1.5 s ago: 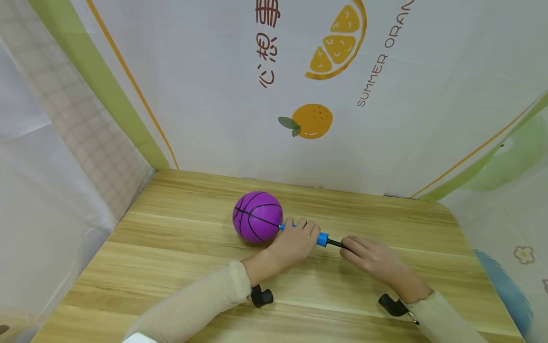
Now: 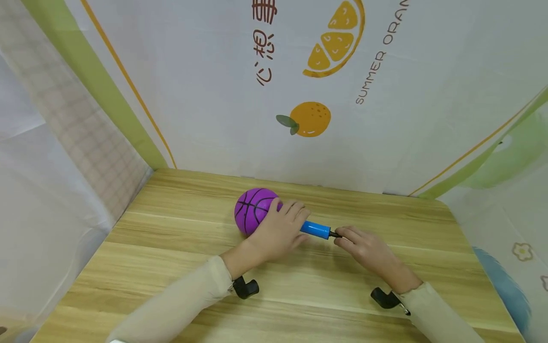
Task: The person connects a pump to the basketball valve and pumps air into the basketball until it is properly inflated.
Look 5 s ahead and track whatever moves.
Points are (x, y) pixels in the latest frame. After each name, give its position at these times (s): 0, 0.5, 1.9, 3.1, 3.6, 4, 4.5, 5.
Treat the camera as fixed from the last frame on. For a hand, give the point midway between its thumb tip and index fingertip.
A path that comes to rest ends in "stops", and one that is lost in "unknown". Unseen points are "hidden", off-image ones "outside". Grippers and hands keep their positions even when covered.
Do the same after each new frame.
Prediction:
left hand: (305, 224) (280, 209) (285, 221) (283, 220) (281, 217) (279, 216) stops
right hand: (335, 242) (333, 237) (328, 231) (290, 220) stops

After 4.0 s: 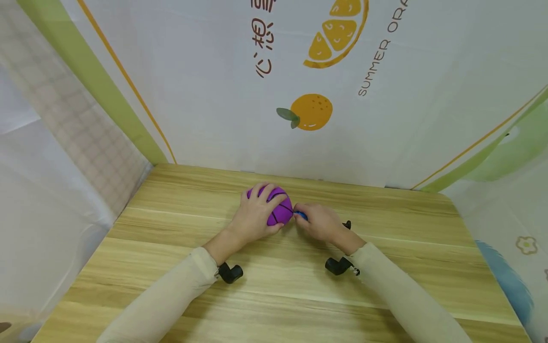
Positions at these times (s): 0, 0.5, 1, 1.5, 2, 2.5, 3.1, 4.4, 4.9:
blue hand air pump: (318, 219) (318, 219) (317, 217) (318, 219) (320, 220) (322, 220) (324, 221) (357, 220) (355, 226)
right hand: (291, 217) (291, 217) (290, 216) (291, 217) (293, 218) (294, 219) (296, 219) (334, 218) (333, 226)

